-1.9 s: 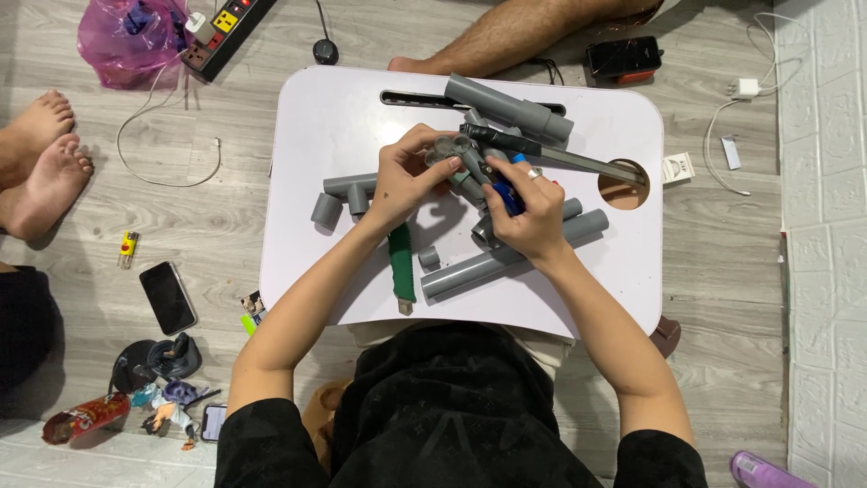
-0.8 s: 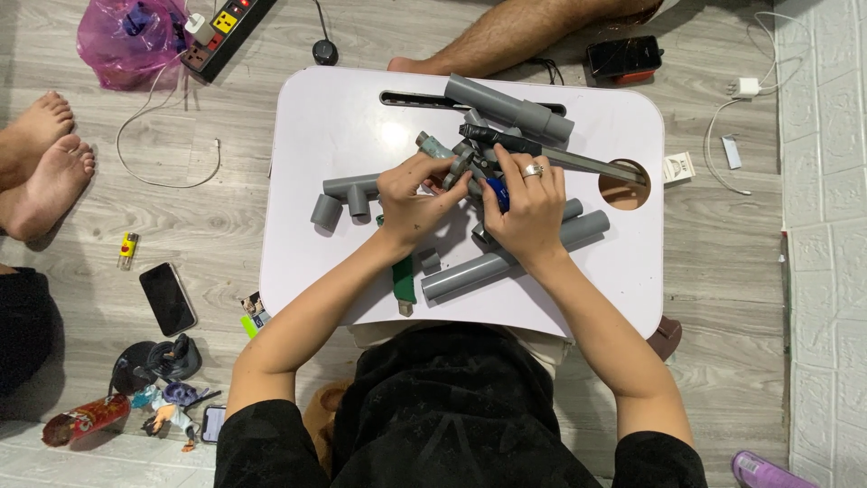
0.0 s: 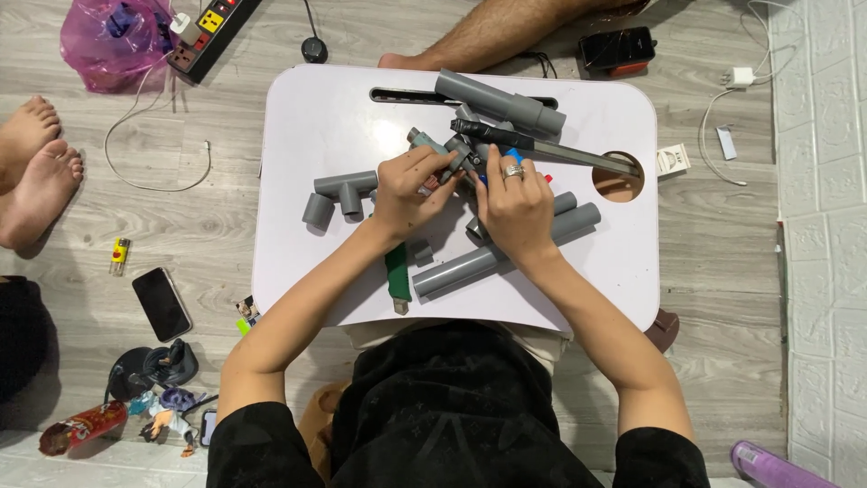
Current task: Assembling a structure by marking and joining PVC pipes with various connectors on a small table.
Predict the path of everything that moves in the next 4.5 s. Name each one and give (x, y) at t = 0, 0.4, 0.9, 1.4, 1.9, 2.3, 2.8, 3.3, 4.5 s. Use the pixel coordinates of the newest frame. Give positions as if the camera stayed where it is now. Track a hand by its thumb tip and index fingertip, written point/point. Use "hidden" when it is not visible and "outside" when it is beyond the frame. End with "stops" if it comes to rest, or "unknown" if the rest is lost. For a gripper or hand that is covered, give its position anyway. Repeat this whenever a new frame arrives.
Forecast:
small gray PVC capped fitting: (455, 163) (450, 155) (433, 146) (440, 139) (448, 145) (449, 147) (453, 153) (445, 147) (454, 159)
left hand: (459, 169)/(458, 157) (461, 162)/(457, 150) (446, 149)/(443, 127) (448, 149)/(441, 133) (453, 153)/(448, 142) (451, 155)/(451, 146) (458, 162)/(460, 151) (451, 158)/(455, 139) (469, 165)/(455, 153)
right hand: (473, 171)/(491, 147) (472, 171)/(490, 148) (488, 177)/(490, 135) (481, 166)/(476, 145) (484, 164)/(474, 150) (482, 163)/(473, 153) (486, 163)/(473, 160) (486, 168)/(486, 157) (481, 169)/(482, 155)

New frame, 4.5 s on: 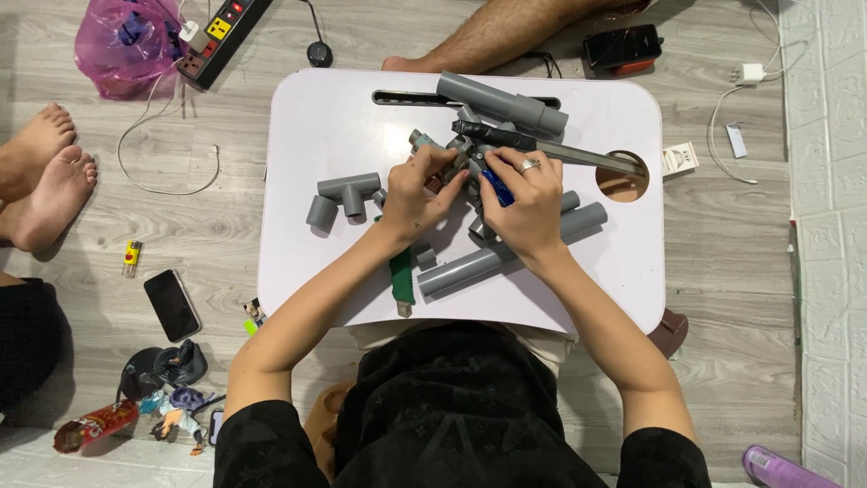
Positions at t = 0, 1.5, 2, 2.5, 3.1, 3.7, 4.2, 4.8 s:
small gray PVC capped fitting: (454, 160) (442, 148) (439, 139) (444, 146) (449, 147) (441, 139) (447, 144) (441, 158)
left hand: (469, 166)/(455, 154) (452, 152)/(447, 142) (444, 140)/(445, 152) (452, 149)/(448, 148) (453, 153)/(450, 161) (438, 143)/(447, 155) (440, 148)/(459, 152) (440, 163)/(452, 149)
right hand: (481, 170)/(482, 156) (482, 165)/(484, 147) (479, 167)/(474, 152) (477, 170)/(471, 159) (477, 169)/(473, 160) (469, 178)/(471, 161) (482, 189)/(473, 175) (468, 193)/(469, 172)

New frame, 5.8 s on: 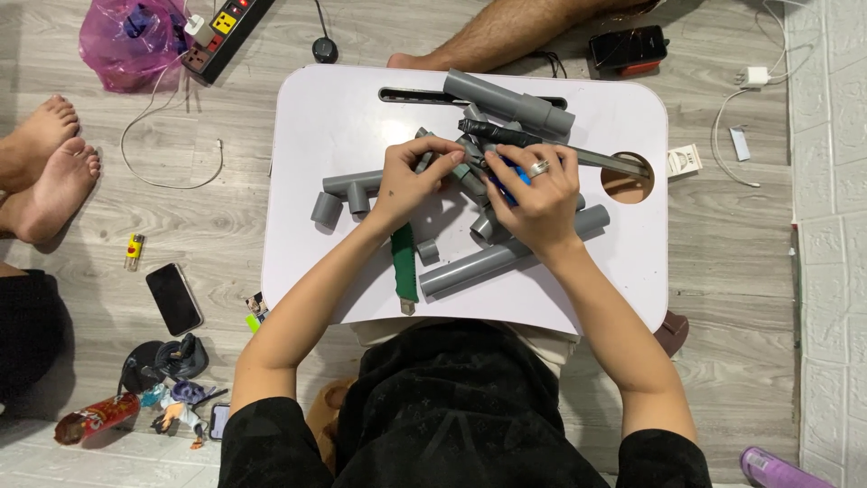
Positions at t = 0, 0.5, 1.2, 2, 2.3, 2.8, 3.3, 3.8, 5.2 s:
right hand: (487, 166)/(484, 152) (478, 177)/(481, 158) (482, 178)/(482, 161) (479, 176)/(484, 157) (476, 177)/(481, 158) (475, 179)/(479, 161) (475, 183)/(474, 165) (480, 176)/(482, 158) (482, 172)/(482, 156)

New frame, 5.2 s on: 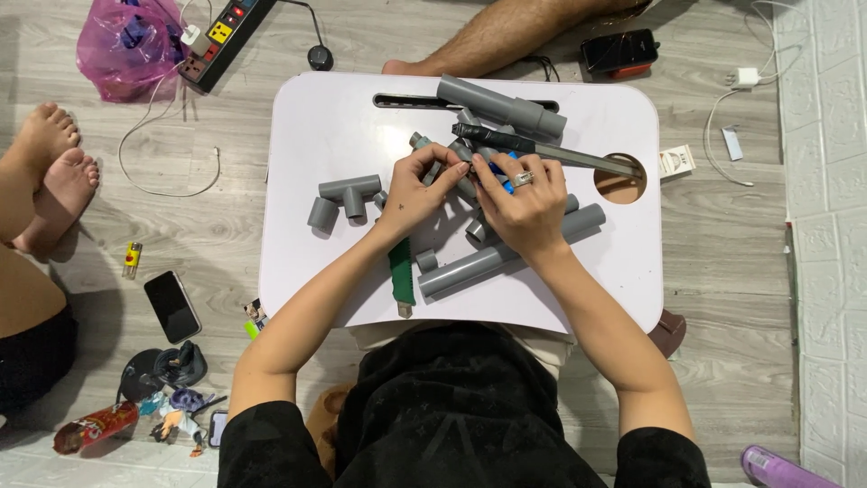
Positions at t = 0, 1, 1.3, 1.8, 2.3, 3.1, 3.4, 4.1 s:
small gray PVC capped fitting: (435, 171) (418, 164) stops
left hand: (467, 167)/(462, 167) (452, 158)/(449, 159) (445, 152)/(442, 154) (434, 142)/(441, 148) (433, 138)/(436, 170) (438, 140)/(446, 140) stops

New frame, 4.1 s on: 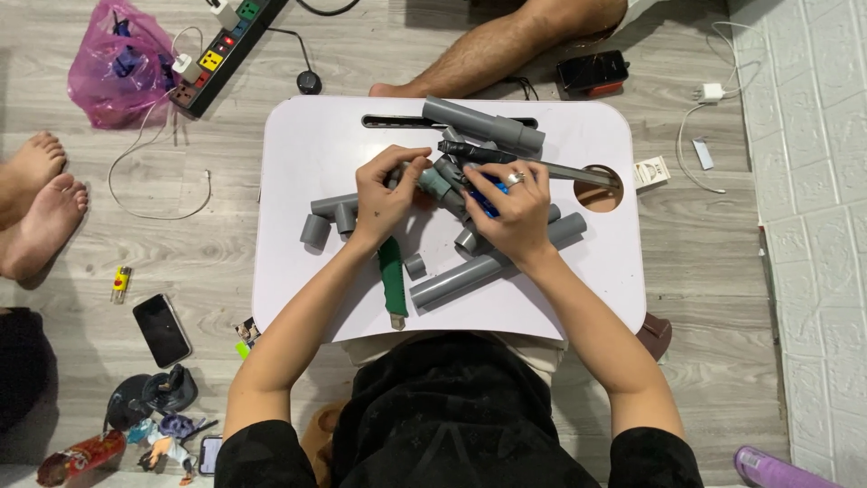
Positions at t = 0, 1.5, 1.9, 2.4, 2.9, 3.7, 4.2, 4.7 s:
small gray PVC capped fitting: (397, 176) (398, 187) (396, 181) (396, 182) (406, 181) (403, 181) (411, 183) (413, 188)
left hand: (422, 154)/(432, 151) (432, 170)/(435, 166) (409, 160)/(423, 174) (415, 159)/(427, 176) (438, 168)/(436, 162) (431, 164)/(436, 157) (437, 171)/(440, 160) (439, 178)/(448, 167)

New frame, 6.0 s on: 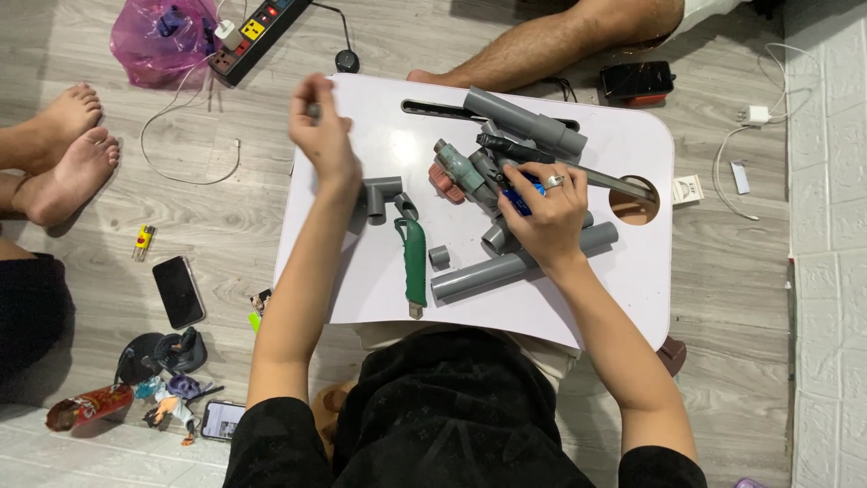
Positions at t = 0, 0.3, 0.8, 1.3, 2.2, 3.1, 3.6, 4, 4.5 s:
small gray PVC capped fitting: (314, 111) (293, 131) (435, 144) (471, 166) (475, 160) (478, 164) (480, 164) (476, 159) (477, 158)
left hand: (322, 79)/(325, 75) (251, 97)/(263, 86) (446, 162)/(445, 102) (482, 181)/(472, 144) (483, 172)/(475, 138) (483, 175)/(477, 150) (484, 176)/(481, 152) (480, 170)/(473, 145) (481, 172)/(472, 145)

